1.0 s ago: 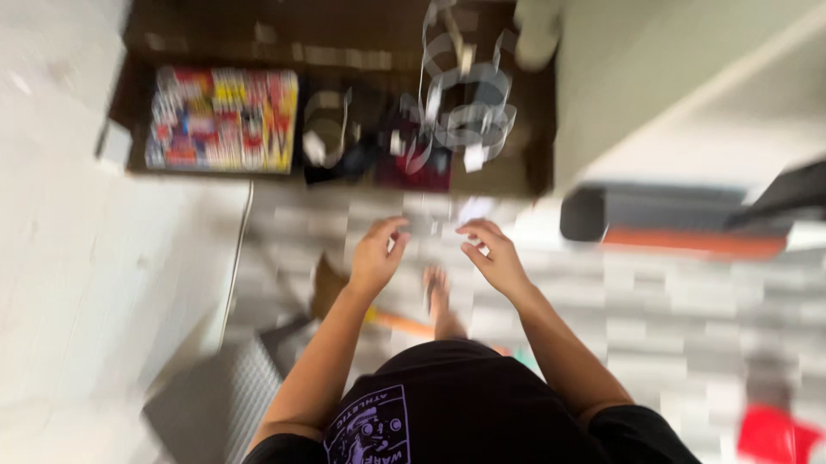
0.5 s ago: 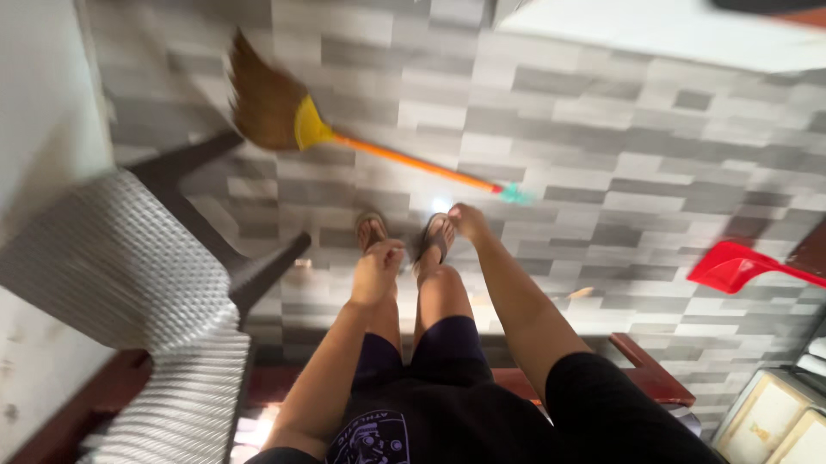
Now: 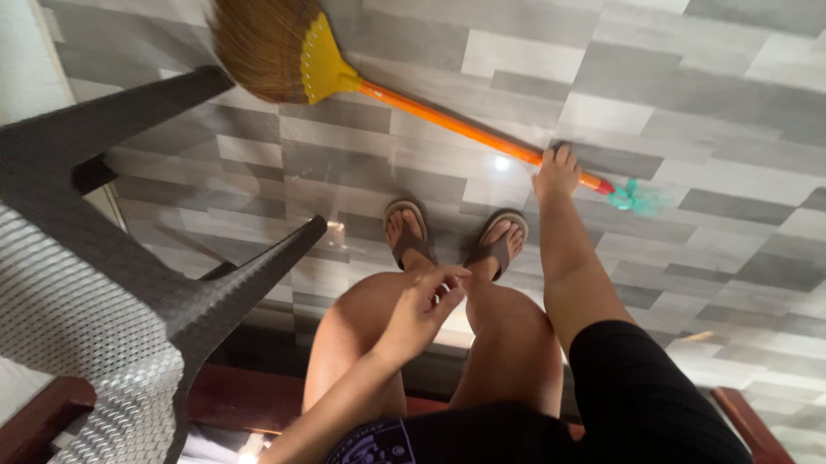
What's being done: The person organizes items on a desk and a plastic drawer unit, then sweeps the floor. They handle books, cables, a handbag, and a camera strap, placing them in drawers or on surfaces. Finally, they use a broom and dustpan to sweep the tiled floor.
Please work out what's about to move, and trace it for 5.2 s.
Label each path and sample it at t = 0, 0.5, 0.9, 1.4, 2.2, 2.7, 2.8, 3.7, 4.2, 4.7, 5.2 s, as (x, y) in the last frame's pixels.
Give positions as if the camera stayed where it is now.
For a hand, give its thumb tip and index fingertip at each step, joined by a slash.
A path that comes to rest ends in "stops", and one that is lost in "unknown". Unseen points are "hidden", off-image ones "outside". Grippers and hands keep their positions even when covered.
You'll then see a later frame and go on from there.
broom with orange handle: (400, 103) (587, 109) hidden hidden hidden hidden hidden outside outside outside hidden
white appliance with black control panel: hidden hidden hidden hidden outside (416, 5) (274, 99) outside outside outside outside
white appliance power cord: hidden hidden hidden hidden hidden (288, 140) (166, 169) outside outside outside outside
left hand: (462, 297)/(467, 276) (477, 310)/(480, 285) (472, 440)/(476, 409) (377, 293)/(360, 279) (476, 230)/(454, 205) (407, 346)/(390, 327) (402, 376)/(381, 359) outside/(241, 431) outside/(226, 435) (216, 461)/(231, 413) (222, 285)/(185, 268)
right hand: (534, 171)/(545, 146) (575, 281)/(590, 283) outside (471, 248)/(468, 227) outside (544, 74)/outside (451, 199)/(474, 74) outside outside outside (336, 429)/(319, 370)

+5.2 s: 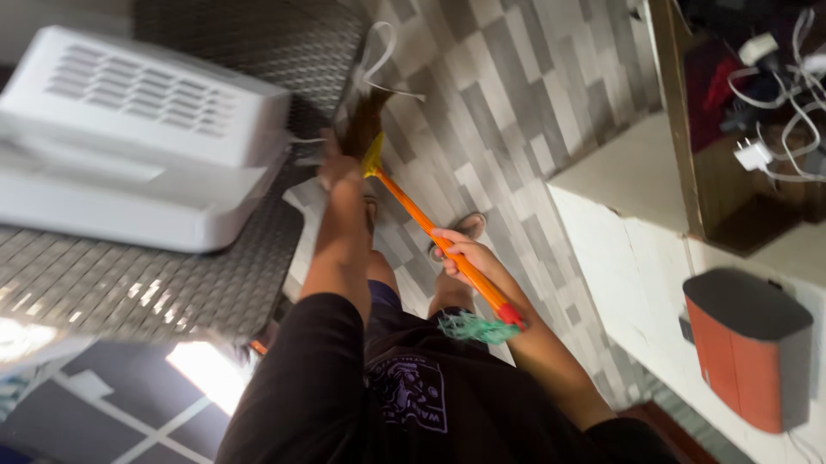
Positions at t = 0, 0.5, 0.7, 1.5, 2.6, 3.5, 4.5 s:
broom with orange handle: (405, 202) (441, 212) (420, 205) (406, 194) (435, 199) (404, 114) (337, 168)
white appliance power cord: (374, 71) (374, 152) (379, 179) (380, 180) (393, 209) (288, 457) (203, 295)
left hand: (354, 165)/(341, 140) (342, 168)/(337, 159) (343, 173)/(340, 163) (411, 201)/(418, 186) (441, 198)/(453, 178) outside/(213, 459) (90, 248)/(80, 210)
right hand: (451, 251)/(435, 232) (461, 256)/(449, 245) (418, 231)/(412, 219) (410, 205)/(398, 189) (459, 203)/(451, 205) (400, 52)/(390, 57) (326, 134)/(310, 129)

